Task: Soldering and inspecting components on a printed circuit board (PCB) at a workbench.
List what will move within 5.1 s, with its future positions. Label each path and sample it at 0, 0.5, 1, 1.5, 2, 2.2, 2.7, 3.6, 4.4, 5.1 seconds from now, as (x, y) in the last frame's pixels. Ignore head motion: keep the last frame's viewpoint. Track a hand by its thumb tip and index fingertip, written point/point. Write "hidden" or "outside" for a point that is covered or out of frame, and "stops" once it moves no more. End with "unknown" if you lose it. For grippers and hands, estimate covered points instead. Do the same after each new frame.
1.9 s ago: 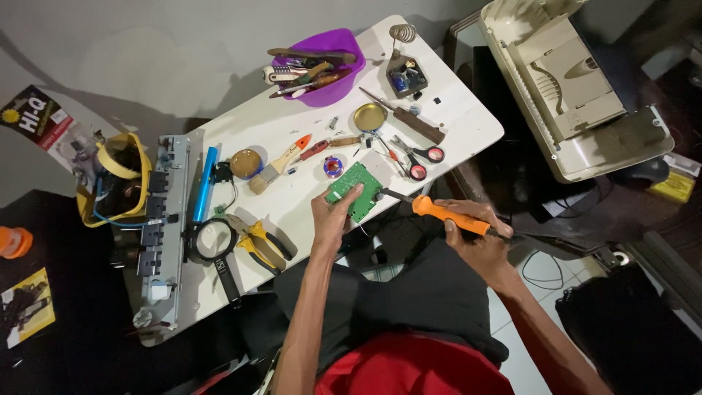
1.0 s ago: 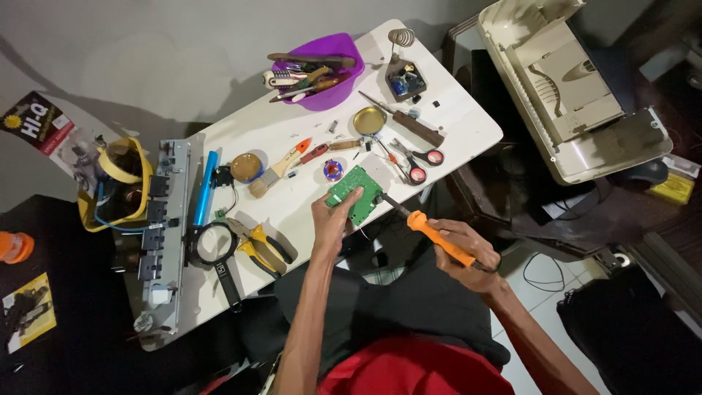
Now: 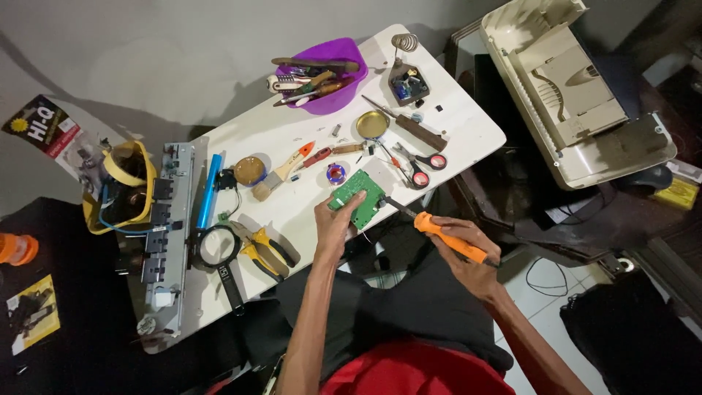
orange-handled soldering iron: (435, 229) (436, 226) (445, 221) (447, 213) (449, 198) (450, 191) (457, 176) (448, 180) stops
left hand: (359, 194)/(351, 196) (367, 188)/(358, 190) (367, 188)/(357, 190) (361, 193)/(354, 195) (368, 186)/(359, 188) stops
right hand: (440, 233)/(441, 228) (438, 227)/(440, 223) (441, 220)/(453, 217) (445, 212)/(453, 209) (444, 192)/(452, 191) (442, 187)/(450, 182) (461, 174)/(468, 166) (442, 173)/(449, 166) (446, 175)/(452, 168) (443, 179)/(449, 170)

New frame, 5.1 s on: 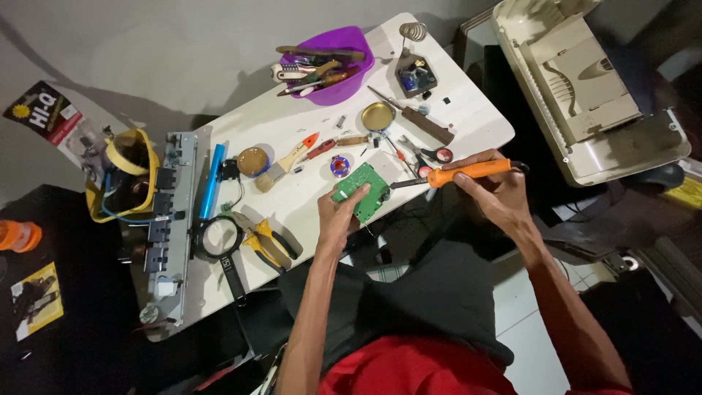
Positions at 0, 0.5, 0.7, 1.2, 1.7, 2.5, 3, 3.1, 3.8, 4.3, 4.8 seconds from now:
orange-handled soldering iron: (453, 174) (453, 174) (454, 173) (453, 169) (453, 165) (453, 165) (451, 163) stops
right hand: (449, 174)/(456, 164) (457, 173)/(462, 164) (450, 170)/(455, 161) (453, 165)/(458, 169) (457, 155)/(459, 159) (458, 155)/(462, 158) (456, 151)/(456, 158) (455, 155)/(457, 163) (448, 159)/(449, 160) stops

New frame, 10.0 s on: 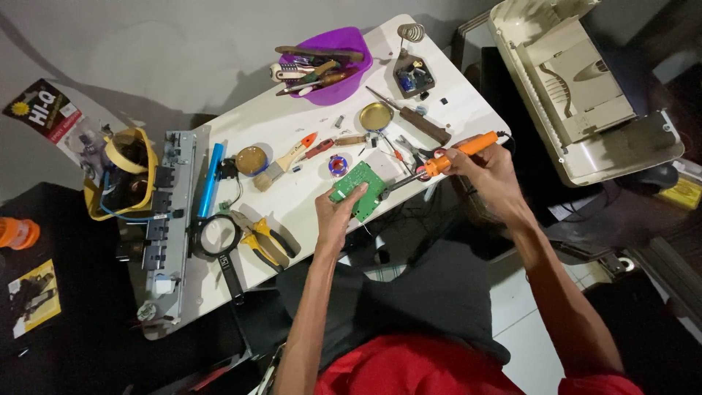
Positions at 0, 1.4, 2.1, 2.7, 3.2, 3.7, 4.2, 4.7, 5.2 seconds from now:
green printed circuit board: (360, 191) (362, 195) (360, 193) (361, 188) (356, 198) (358, 214) (356, 220) (360, 223) (366, 222)
orange-handled soldering iron: (446, 160) (475, 63) (436, 36) stops
small black capacitor: hidden hidden hidden hidden (386, 202) (385, 219) stops
left hand: (367, 185)/(359, 182) (372, 184)/(363, 182) (370, 183)/(362, 182) (372, 178)/(364, 177) (364, 185)/(354, 192) (360, 209)/(358, 217) (361, 216)/(358, 218) (368, 213)/(367, 212) (368, 218)/(368, 220)
right hand: (448, 153)/(451, 152) (459, 42)/(481, 60) (430, 39)/(439, 31) (399, 197)/(395, 180) (382, 206)/(383, 193) (378, 217)/(381, 202) (381, 230)/(382, 212) (385, 234)/(385, 220) (391, 230)/(386, 211)

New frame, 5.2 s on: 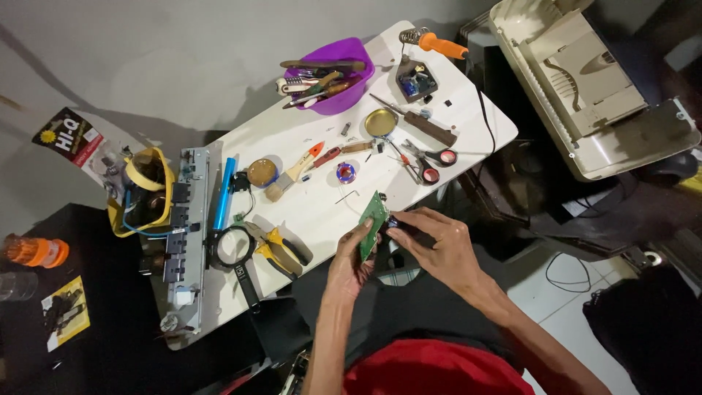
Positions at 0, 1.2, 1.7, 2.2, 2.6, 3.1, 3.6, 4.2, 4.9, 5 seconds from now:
green printed circuit board: (373, 225) (385, 233) (385, 235) (390, 240) (369, 242) (351, 247) (304, 214) (315, 208) stops
small black capacitor: (393, 223) (400, 228) (404, 229) (412, 236) (420, 221) (409, 217) (411, 222) (404, 229) (397, 238) (398, 238)
left hand: (374, 221)/(375, 223) (394, 228)/(388, 194) (391, 231)/(383, 198) (394, 244)/(382, 201) (348, 233)/(390, 206) (325, 239)/(377, 213) (330, 204)/(311, 207) (347, 213)/(301, 190) (393, 239)/(387, 229) (392, 238)/(387, 232)
right hand: (396, 232)/(390, 213) (391, 228)/(389, 214) (401, 234)/(397, 216) (408, 235)/(409, 217) (428, 224)/(419, 206) (414, 223)/(411, 204) (415, 229)/(413, 214) (403, 235)/(403, 217) (400, 240)/(396, 227) (400, 240)/(397, 226)

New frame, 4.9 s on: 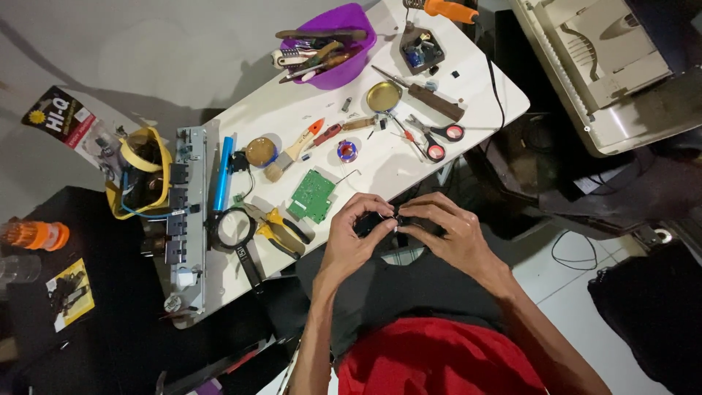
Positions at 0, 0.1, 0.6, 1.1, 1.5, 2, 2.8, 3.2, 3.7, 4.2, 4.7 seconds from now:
green printed circuit board: (311, 195) (311, 195) (311, 195) (311, 195) (311, 195) (311, 195) (315, 195) (314, 189) (363, 238) (371, 241) (372, 244)
small black capacitor: (400, 221) (401, 221) (401, 225) (399, 222) (399, 219) (398, 216) (404, 218) (404, 220) (400, 232) (388, 233) (380, 236)
left hand: (396, 222)/(390, 211) (396, 221)/(390, 214) (399, 227)/(394, 216) (393, 218)/(390, 217) (388, 216)/(390, 216) (376, 214)/(372, 211) (333, 203)/(313, 185) (337, 197)/(301, 168) (331, 233)/(360, 267) (367, 242)/(374, 207) (364, 245)/(372, 204)
right hand: (403, 223)/(400, 210) (404, 223)/(401, 209) (402, 228)/(399, 216) (401, 227)/(396, 215) (398, 224)/(395, 213) (400, 219)/(396, 209) (405, 223)/(402, 211) (408, 230)/(404, 211) (397, 241)/(399, 218) (385, 234)/(391, 214) (376, 243)/(382, 218)

